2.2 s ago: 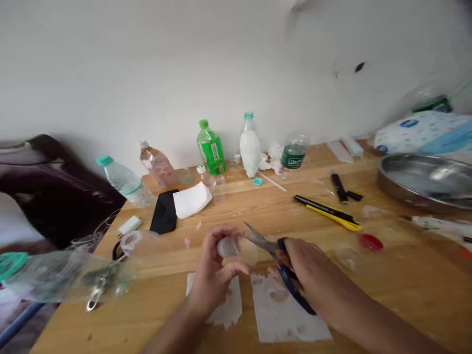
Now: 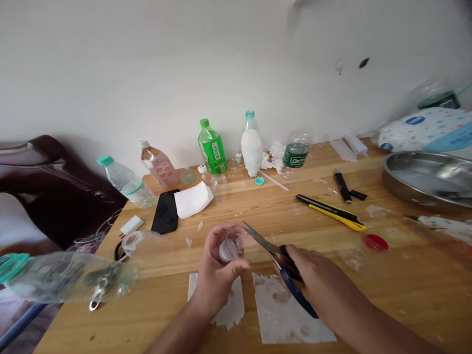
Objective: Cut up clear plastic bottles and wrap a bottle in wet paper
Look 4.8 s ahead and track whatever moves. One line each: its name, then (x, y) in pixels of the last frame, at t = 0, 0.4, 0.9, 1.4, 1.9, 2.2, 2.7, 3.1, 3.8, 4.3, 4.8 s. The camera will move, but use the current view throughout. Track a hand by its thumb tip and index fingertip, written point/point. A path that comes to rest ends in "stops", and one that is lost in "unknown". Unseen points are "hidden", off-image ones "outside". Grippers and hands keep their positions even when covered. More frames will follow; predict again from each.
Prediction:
blue-handled scissors: (274, 252) (275, 253) (274, 252) (275, 253) (276, 253) (276, 252) (276, 253) (283, 244) (273, 248) (272, 247) (273, 244)
left hand: (249, 263)/(232, 230) (255, 267)/(235, 228) (256, 270)/(240, 236) (255, 271)/(241, 239) (248, 271)/(242, 240) (249, 268)/(244, 243) (250, 273)/(249, 250) (240, 261)/(240, 235) (253, 271)/(235, 226) (220, 237)/(240, 224) (251, 265)/(238, 225)
right hand: (288, 272)/(285, 271) (286, 272)/(285, 272) (287, 271)/(285, 270) (281, 270)/(285, 272) (283, 269)/(286, 270) (294, 274)/(289, 270) (291, 272)/(289, 270) (281, 262)/(292, 261) (276, 266)/(287, 268) (274, 265)/(284, 261) (277, 264)/(283, 261)

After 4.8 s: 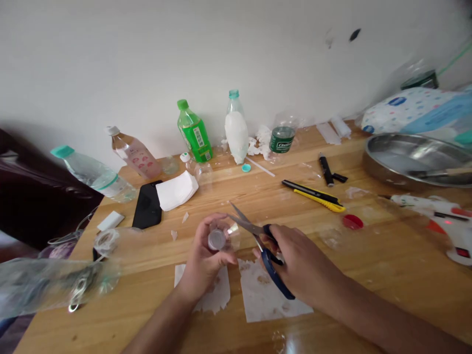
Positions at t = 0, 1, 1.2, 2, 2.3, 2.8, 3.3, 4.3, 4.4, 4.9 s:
blue-handled scissors: (257, 233) (255, 239) (257, 240) (268, 234) (260, 238) (261, 240) (257, 241) (263, 242) (264, 242) (265, 232)
left hand: (233, 258)/(222, 218) (230, 258)/(229, 237) (228, 262)/(227, 238) (201, 247)/(225, 225) (204, 245)/(226, 222) (242, 257)/(225, 224) (240, 254)/(224, 225) (225, 261)/(226, 225) (221, 259)/(227, 225) (202, 254)/(221, 218)
right hand: (262, 252)/(267, 249) (267, 256)/(267, 255) (269, 257)/(270, 257) (270, 246)/(274, 248) (263, 253)/(270, 250) (273, 259)/(272, 255) (270, 261)/(269, 259) (275, 254)/(275, 255) (278, 252)/(278, 254) (265, 247)/(272, 242)

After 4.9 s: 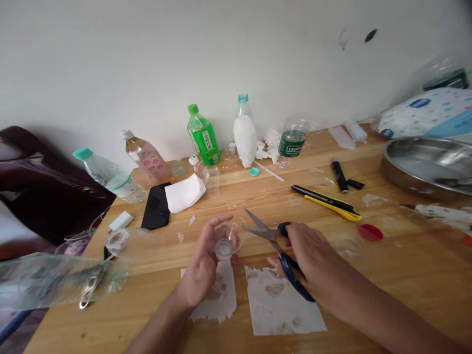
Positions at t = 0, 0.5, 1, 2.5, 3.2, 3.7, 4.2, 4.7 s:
blue-handled scissors: (274, 237) (264, 248) (265, 249) (263, 247) (259, 251) (260, 254) (261, 251) (262, 249)
left hand: (209, 258)/(228, 221) (242, 249)/(221, 230) (246, 252)/(228, 238) (238, 242)/(229, 216) (233, 234)/(230, 215) (234, 235)/(226, 216) (231, 235)/(225, 215) (227, 235)/(226, 214)
right hand: (274, 253)/(281, 248) (268, 267)/(280, 270) (277, 269)/(278, 269) (266, 265)/(277, 265) (264, 271)/(274, 274) (265, 271)/(274, 277) (269, 270)/(273, 270) (270, 269)/(276, 268)

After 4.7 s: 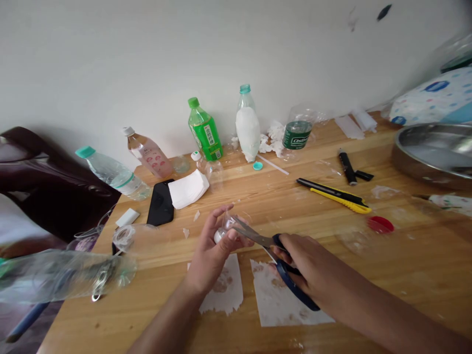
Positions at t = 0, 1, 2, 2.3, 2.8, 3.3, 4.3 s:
left hand: (232, 229)/(230, 208) (229, 226)/(225, 211) (229, 227)/(224, 212) (231, 227)/(225, 212) (234, 229)/(225, 212) (240, 232)/(226, 215) (241, 235)/(227, 214)
right hand: (276, 262)/(282, 261) (275, 265)/(277, 264) (285, 267)/(279, 262) (278, 263)/(282, 263) (280, 263)/(283, 262) (281, 262)/(284, 261) (288, 259)/(287, 259)

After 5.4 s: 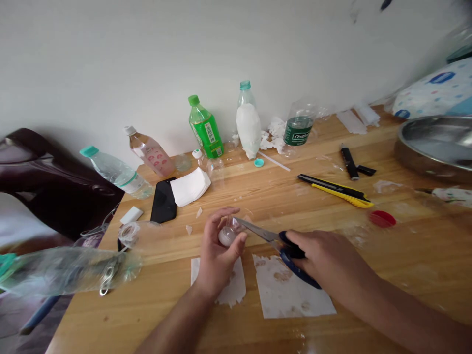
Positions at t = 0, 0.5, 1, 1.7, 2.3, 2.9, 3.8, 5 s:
blue-handled scissors: (274, 240) (272, 233) (268, 239) (284, 227) (268, 240) (271, 239) (269, 230) (263, 239)
small clear plastic bottle top: (229, 232) (229, 230) (229, 231) (229, 226) (228, 227) (227, 226) (225, 220) (227, 224)
left hand: (242, 231)/(231, 215) (238, 230)/(233, 208) (241, 229)/(234, 205) (236, 228)/(231, 206) (236, 229)/(234, 206) (236, 224)/(231, 206) (215, 214)/(222, 201) (233, 222)/(229, 204)
right hand: (294, 253)/(293, 253) (276, 249)/(282, 240) (274, 254)/(283, 254) (281, 240)/(289, 243) (274, 257)/(281, 254) (289, 256)/(285, 253) (272, 252)/(278, 245) (268, 260)/(275, 258)

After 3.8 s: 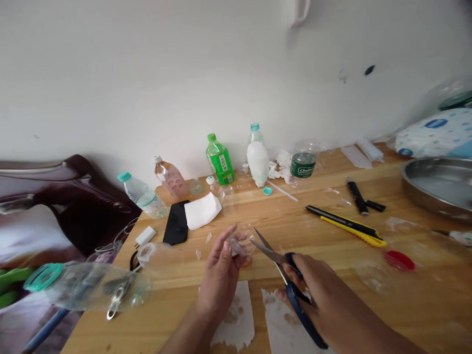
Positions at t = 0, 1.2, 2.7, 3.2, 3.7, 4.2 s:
blue-handled scissors: (280, 262) (273, 270) (291, 267) (277, 269) (278, 271) (290, 265)
small clear plastic bottle top: (237, 247) (238, 251) (238, 248) (237, 255) (239, 257) (235, 253)
left hand: (228, 240)/(234, 227) (244, 249)/(240, 231) (243, 246)/(238, 230) (250, 257)/(240, 231) (255, 259)/(241, 235) (244, 251)/(232, 225)
right hand: (282, 287)/(289, 279) (279, 295)/(285, 294) (288, 279)/(294, 285) (287, 292)/(289, 288) (289, 291)/(295, 296) (293, 281)/(292, 283)

